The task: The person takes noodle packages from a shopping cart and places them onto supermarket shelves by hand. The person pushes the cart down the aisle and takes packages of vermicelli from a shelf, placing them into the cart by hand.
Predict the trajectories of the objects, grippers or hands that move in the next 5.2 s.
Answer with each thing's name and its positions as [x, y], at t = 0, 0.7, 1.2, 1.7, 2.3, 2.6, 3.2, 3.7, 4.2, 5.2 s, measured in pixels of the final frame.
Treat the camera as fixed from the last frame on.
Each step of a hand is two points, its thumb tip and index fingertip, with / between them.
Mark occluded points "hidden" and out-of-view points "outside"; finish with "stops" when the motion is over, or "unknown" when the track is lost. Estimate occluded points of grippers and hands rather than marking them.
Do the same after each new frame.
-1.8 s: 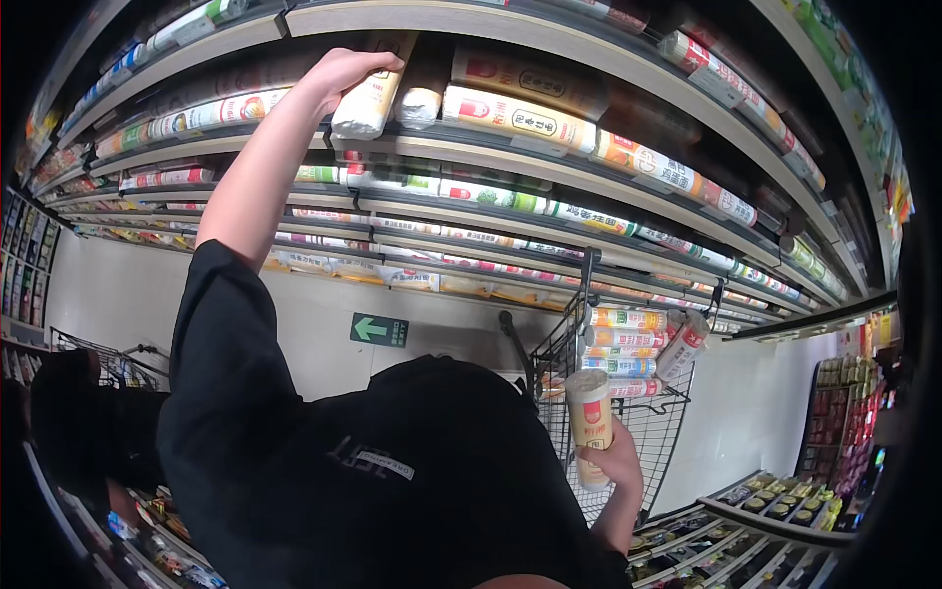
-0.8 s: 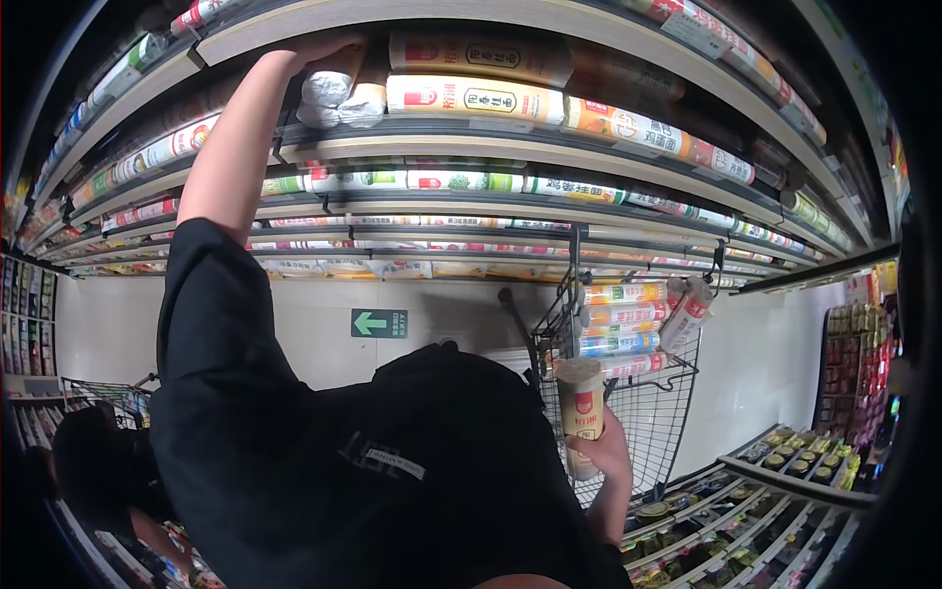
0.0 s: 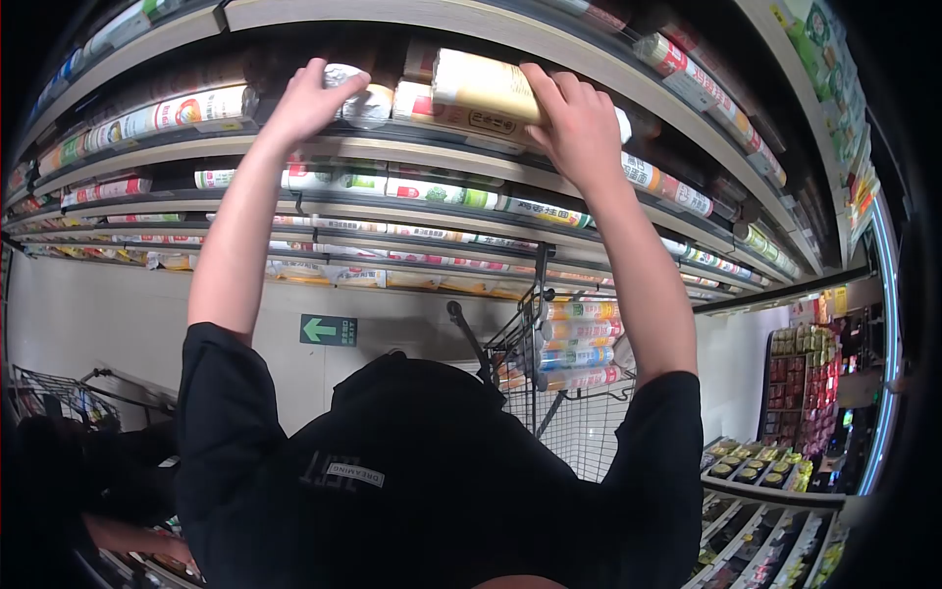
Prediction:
pale yellow noodle pack: [527, 96] [503, 64] hidden hidden hidden hidden hidden hidden hidden hidden
orange and white noodle pack: hidden hidden hidden hidden hidden [596, 405] [559, 386] [570, 394] [669, 441] [584, 363]
left hand: [367, 78]/[331, 73] [366, 91]/[329, 76] [371, 91]/[329, 76] [368, 82]/[334, 79] [517, 322]/[519, 318] [571, 349]/[582, 342] [569, 370]/[577, 368] [577, 386]/[585, 387] [615, 463]/[617, 444] [537, 413]/[510, 392]
right hand: [533, 125]/[529, 71] [498, 30]/[515, 7] [494, 13]/outside [467, 41]/[466, 32] [568, 424]/[563, 432] [532, 464]/[526, 468] [527, 382]/[520, 389] [541, 385]/[536, 389] [629, 452]/[629, 444] [530, 351]/[523, 350]

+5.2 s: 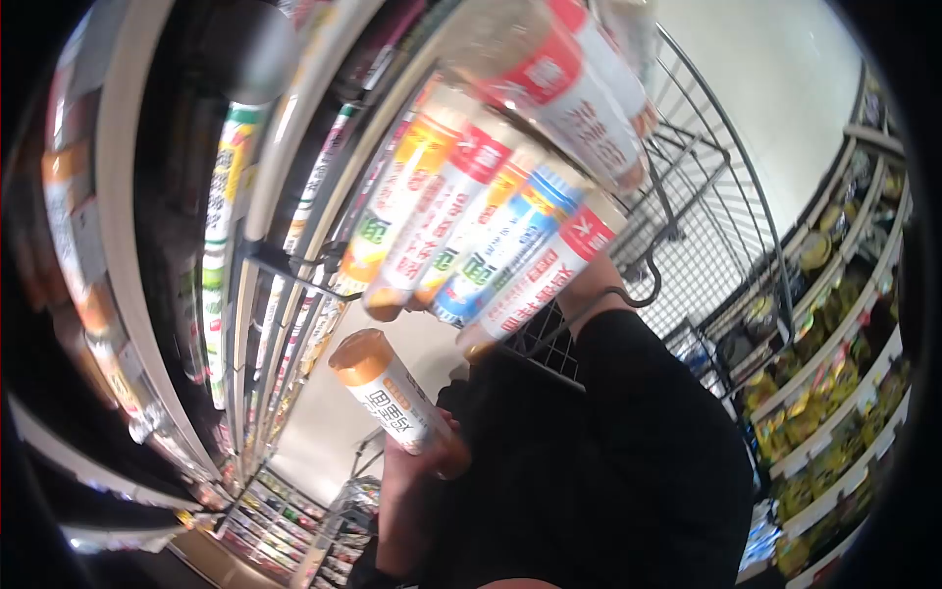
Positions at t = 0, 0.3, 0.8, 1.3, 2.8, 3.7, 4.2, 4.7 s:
orange and white noodle pack: [397, 405] [300, 489] [255, 513] [258, 492] [234, 496] [33, 290] [39, 268] [25, 273]
orange and white noodle pack: hidden hidden [683, 426] [69, 434] [31, 372] hidden hidden hidden
left hand: [447, 450]/[431, 402] [397, 483]/[395, 435] [332, 496]/[311, 442] [310, 483]/[279, 446] [284, 505]/[247, 462] [53, 360]/[67, 343] [37, 316]/[34, 298] [335, 320]/[285, 283]
right hand: [537, 166]/[532, 166] [573, 213]/[564, 201] [689, 454]/[674, 389] [93, 440]/[37, 399] [188, 462]/[171, 408] unknown

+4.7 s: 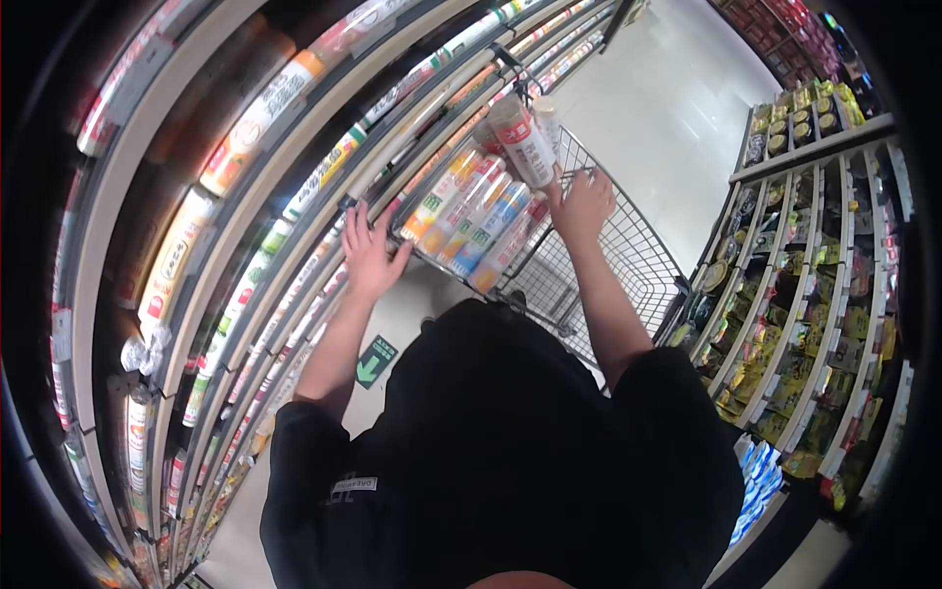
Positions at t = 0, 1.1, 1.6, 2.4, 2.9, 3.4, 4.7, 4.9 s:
red and white egg noodle pack: [461, 206] [461, 206] [546, 116] [572, 93] outside outside hidden hidden
wire shopping cart: [545, 258] [602, 193] [603, 170] [619, 131] [615, 122] stops
left hand: [405, 244]/[385, 211] [496, 174]/[470, 151] [529, 153]/[519, 131] [560, 118]/[547, 106] [508, 2]/outside outside [470, 25]/[471, 15] [564, 121]/[557, 112]
right hand: [561, 190]/[579, 171] [608, 149]/[609, 155] [609, 119]/[615, 142] [624, 96]/[629, 88] outside unknown

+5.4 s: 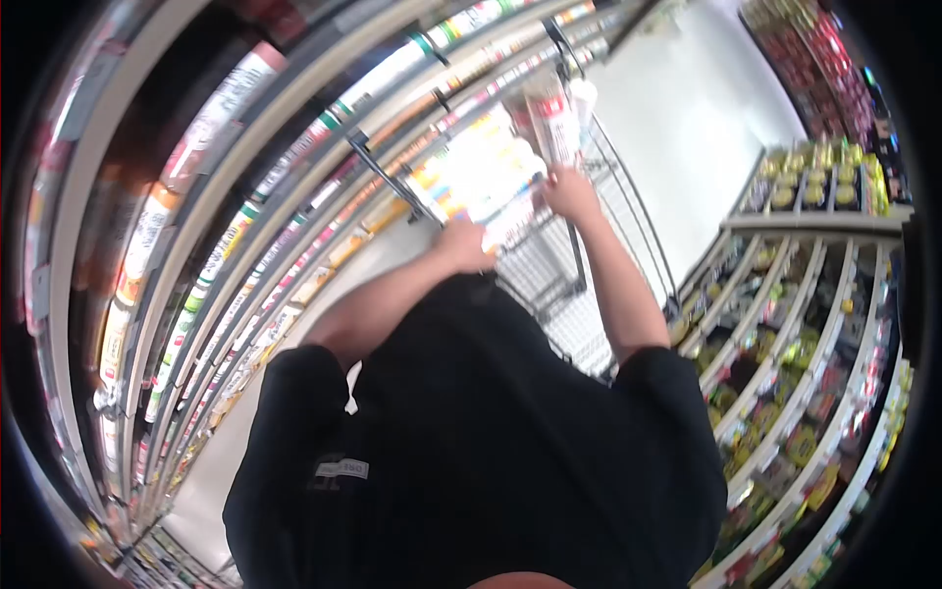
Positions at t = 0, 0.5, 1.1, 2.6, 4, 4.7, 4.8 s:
red and white egg noodle pack: [509, 221] [429, 200] [212, 225] hidden hidden hidden hidden
wire shopping cart: [548, 228] [548, 228] [548, 228] [548, 228] [607, 194] [634, 132] [640, 119]
left hand: [488, 262]/[479, 238] [455, 278]/[440, 237] [161, 328]/[108, 281] unknown
right hand: [545, 184]/[552, 177] [443, 188]/[450, 147] [248, 249]/[208, 201] outside [613, 163]/[620, 168] [650, 135]/[654, 145] [653, 128]/[658, 139]

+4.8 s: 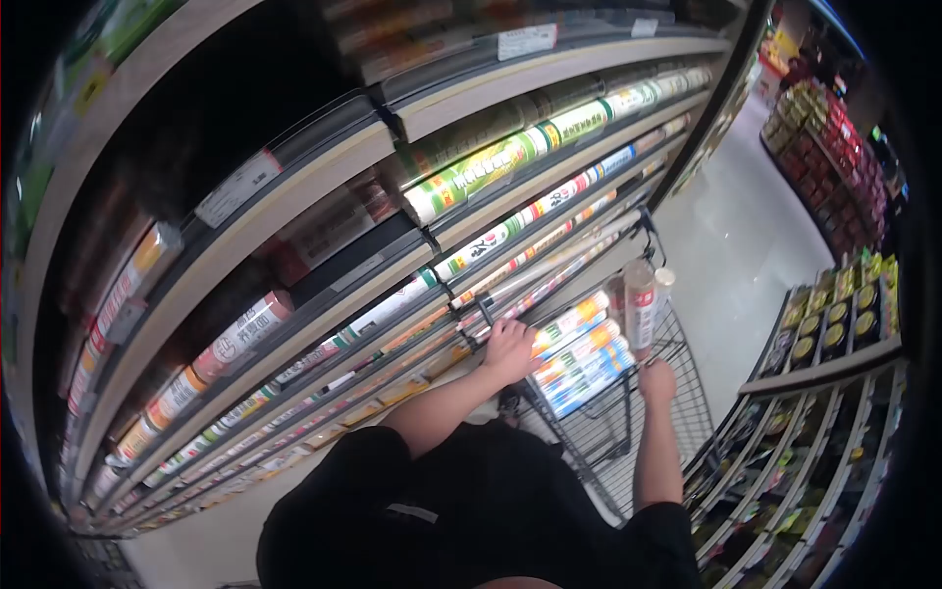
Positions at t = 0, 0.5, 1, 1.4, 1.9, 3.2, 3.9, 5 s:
yellow, orange and white noodle pack: [570, 324] [570, 324] [603, 283] [631, 285] [514, 155] [476, 42] stops
yellow, orange and white noodle pack: [580, 356] [580, 356] [580, 356] [580, 356] [580, 356] [580, 356] [625, 298] [561, 254]
wire shopping cart: [606, 395] [676, 332] [704, 274] stops
left hand: [540, 360]/[532, 335] [576, 327]/[566, 299] [611, 293]/[591, 277] [634, 316]/[626, 280] [558, 170]/[501, 105] unknown
right hand: [645, 361]/[651, 369] [671, 331]/[671, 333] [686, 300]/[697, 295] [632, 275]/[630, 266] [624, 146]/[597, 97] unknown

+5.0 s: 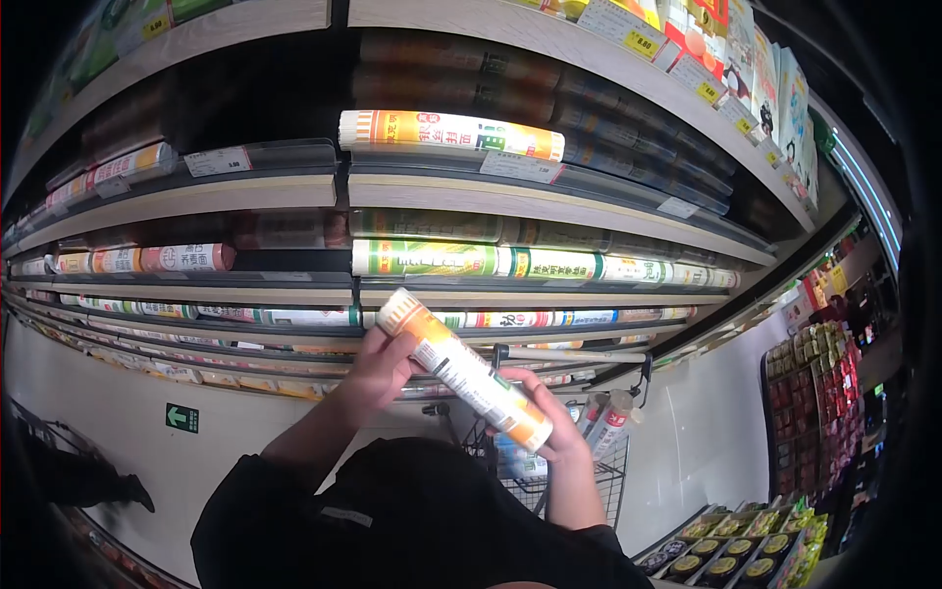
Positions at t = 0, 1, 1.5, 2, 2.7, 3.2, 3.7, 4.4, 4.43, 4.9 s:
yellow, orange and white noodle pack: [465, 371] [463, 106] [467, 98] [467, 98] [467, 98] hidden hidden hidden hidden hidden
red and white buckwheat noodle pack: [608, 424] [608, 424] [608, 424] [613, 428] [581, 433] [538, 422] [458, 411] [322, 357] [314, 350] [263, 246]
left hand: [412, 334]/[424, 314] [375, 102]/[339, 75] [433, 185]/[406, 139] [549, 441]/[549, 431] [573, 444]/[574, 430] [537, 421]/[539, 420] [461, 419]/[462, 399] [261, 367]/[255, 328] [252, 362]/[246, 321] [217, 274]/[204, 228]
right hand: [532, 391]/[507, 366] [537, 122]/[559, 110] [596, 220]/[614, 207] [592, 439]/[617, 434] [588, 454]/[609, 438] [606, 415]/[622, 402] [520, 419]/[512, 402] [379, 393]/[386, 331] [370, 384]/[376, 321] [324, 267]/[329, 225]

